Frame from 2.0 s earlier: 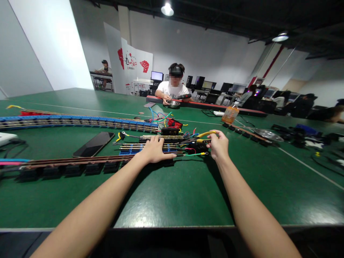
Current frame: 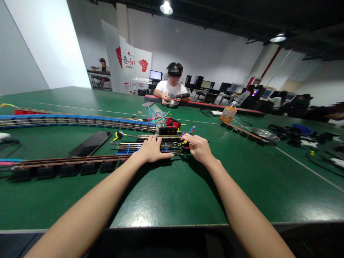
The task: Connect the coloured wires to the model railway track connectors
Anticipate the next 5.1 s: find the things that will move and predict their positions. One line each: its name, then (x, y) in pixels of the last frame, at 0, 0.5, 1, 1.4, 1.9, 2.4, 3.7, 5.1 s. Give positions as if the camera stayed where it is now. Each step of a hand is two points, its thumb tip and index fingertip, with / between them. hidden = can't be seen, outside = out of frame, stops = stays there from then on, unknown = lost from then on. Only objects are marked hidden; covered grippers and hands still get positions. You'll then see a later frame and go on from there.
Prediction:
yellow-handled pliers: (185, 142) (190, 141) (199, 137) (200, 137) (201, 138) (200, 136) (196, 138) (187, 138)
right hand: (192, 144)/(180, 140) (185, 140)/(184, 137) (205, 131)/(202, 131) (209, 129)/(207, 132) (213, 130)/(211, 135) (209, 129)/(207, 128) (194, 129)/(193, 128) (185, 140)/(182, 136)

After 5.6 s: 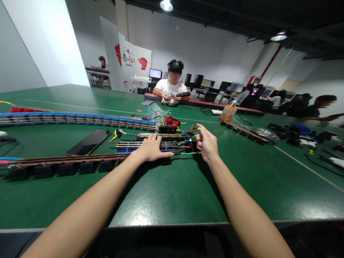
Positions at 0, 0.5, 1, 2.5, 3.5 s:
right hand: (199, 126)/(196, 124) (192, 131)/(191, 130) (198, 131)/(196, 129) (196, 131)/(198, 126) (195, 132)/(200, 121)

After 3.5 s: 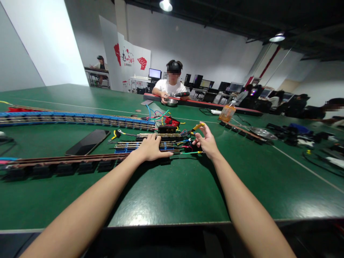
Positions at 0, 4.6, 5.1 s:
yellow-handled pliers: (197, 131) (138, 138) (142, 136)
right hand: (195, 132)/(200, 120) (140, 147)/(132, 131) (143, 145)/(137, 126)

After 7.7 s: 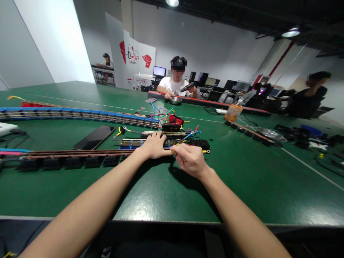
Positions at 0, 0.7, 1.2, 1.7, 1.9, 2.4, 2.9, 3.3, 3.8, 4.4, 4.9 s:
yellow-handled pliers: (176, 152) (188, 149) (194, 140) (196, 139) (196, 139) (196, 138) (193, 139) (198, 139) (194, 140) (196, 142) (193, 139)
right hand: (179, 153)/(168, 151) (182, 149)/(180, 144) (203, 131)/(203, 132) (207, 128)/(205, 130) (204, 129)/(204, 129) (201, 130)/(205, 127) (196, 136)/(196, 128) (208, 131)/(206, 126) (199, 134)/(196, 130) (198, 135)/(196, 135) (193, 135)/(198, 129)

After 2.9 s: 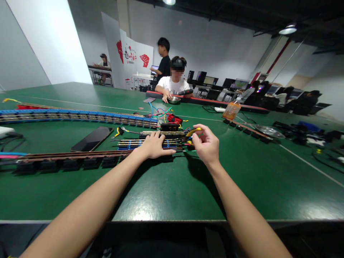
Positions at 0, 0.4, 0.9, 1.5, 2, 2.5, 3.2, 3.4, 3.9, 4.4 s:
right hand: (194, 135)/(194, 127) (206, 130)/(204, 125) (197, 133)/(195, 129) (197, 134)/(194, 134) (191, 134)/(196, 128) (194, 130)/(198, 127) (195, 130)/(199, 132) (195, 129)/(201, 133) (192, 132)/(196, 131) (183, 144)/(184, 132)

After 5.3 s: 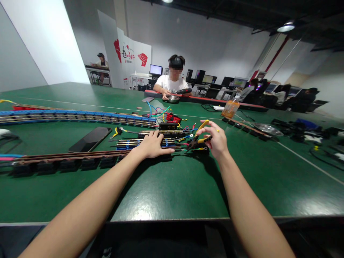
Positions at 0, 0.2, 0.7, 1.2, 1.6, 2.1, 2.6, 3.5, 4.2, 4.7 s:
yellow-handled pliers: (198, 137) (198, 137) (192, 137) (195, 137) (196, 137) (197, 136) (199, 136) (210, 129) (207, 127) (205, 126)
right hand: (204, 127)/(201, 122) (203, 123)/(197, 124) (193, 130)/(187, 128) (200, 127)/(194, 126) (196, 121)/(198, 123) unknown

